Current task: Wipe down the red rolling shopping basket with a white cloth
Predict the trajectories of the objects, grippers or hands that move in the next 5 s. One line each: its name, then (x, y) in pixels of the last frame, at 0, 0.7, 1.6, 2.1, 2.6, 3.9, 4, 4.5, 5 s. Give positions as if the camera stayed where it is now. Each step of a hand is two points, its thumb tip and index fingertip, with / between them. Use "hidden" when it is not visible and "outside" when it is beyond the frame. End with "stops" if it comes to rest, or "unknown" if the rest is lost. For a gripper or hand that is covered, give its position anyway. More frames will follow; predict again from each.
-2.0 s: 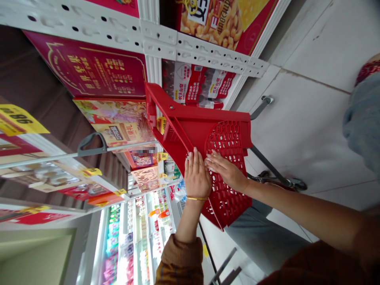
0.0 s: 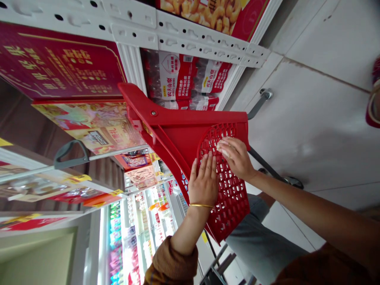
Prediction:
white cloth: (224, 147) (223, 150) (228, 135) (231, 149) (234, 136) (227, 128) (223, 126) (221, 140) (219, 150)
left hand: (218, 173)/(217, 156) (218, 173)/(216, 155) (224, 168)/(220, 151) (225, 166)/(221, 150) (220, 161)/(215, 143) (215, 163)/(211, 146) (215, 163)/(210, 145) (214, 164)/(210, 145) (212, 168)/(208, 150)
right hand: (224, 155)/(219, 145) (224, 160)/(218, 153) (225, 142)/(223, 128) (231, 160)/(225, 153) (232, 144)/(231, 131) (226, 134)/(221, 123) (220, 132)/(217, 118) (221, 149)/(212, 142) (220, 157)/(214, 149)

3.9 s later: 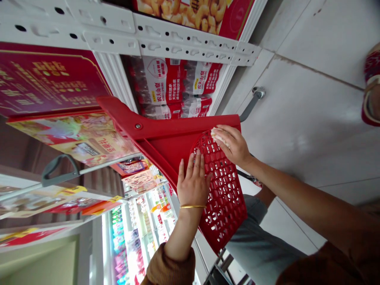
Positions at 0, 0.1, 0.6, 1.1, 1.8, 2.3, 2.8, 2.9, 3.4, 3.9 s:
white cloth: (219, 136) (215, 134) (213, 148) (211, 160) (204, 154) (202, 148) (198, 155) (198, 159) (199, 160) (188, 144)
left hand: (208, 172)/(204, 155) (209, 172)/(203, 154) (208, 173)/(202, 154) (206, 178)/(200, 160) (205, 178)/(197, 161) (200, 182)/(193, 164) (199, 182)/(191, 165) (198, 183)/(190, 166) (191, 183)/(185, 165) (185, 180)/(177, 162)
right hand: (218, 142)/(212, 131) (212, 140)/(207, 126) (214, 157)/(205, 151) (213, 166)/(206, 160) (207, 162)/(196, 156) (204, 156)/(196, 147) (201, 163)/(189, 157) (200, 168)/(189, 163) (203, 166)/(195, 159) (197, 150)/(181, 141)

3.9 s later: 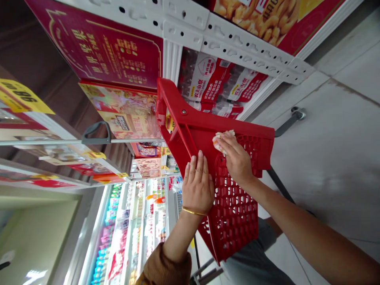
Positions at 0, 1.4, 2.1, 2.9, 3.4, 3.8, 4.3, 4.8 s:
red rolling shopping basket: (215, 160) (214, 164) (206, 163) (195, 170) (190, 178) (188, 183) (180, 193) (181, 191)
white cloth: (223, 142) (202, 153) (210, 181) (216, 211) (219, 233) (218, 247) (222, 232) (218, 221)
left hand: (207, 175)/(207, 156) (221, 193)/(201, 170) (232, 216)/(209, 189) (243, 245)/(214, 216) (245, 260)/(216, 233) (246, 263)/(215, 239) (238, 284)/(213, 241) (244, 270)/(214, 243)
right hand: (229, 150)/(218, 137) (207, 161)/(197, 150) (214, 188)/(202, 177) (221, 225)/(207, 215) (226, 258)/(212, 238) outside/(216, 256) (230, 247)/(218, 245) (225, 225)/(216, 229)

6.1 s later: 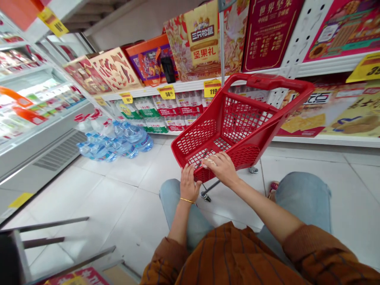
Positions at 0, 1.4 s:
red rolling shopping basket: (233, 131) (252, 129)
white cloth: (210, 162) (226, 158)
left hand: (201, 182)/(194, 165) (212, 171)/(207, 156)
right hand: (208, 165)/(202, 160) (224, 164)/(214, 159)

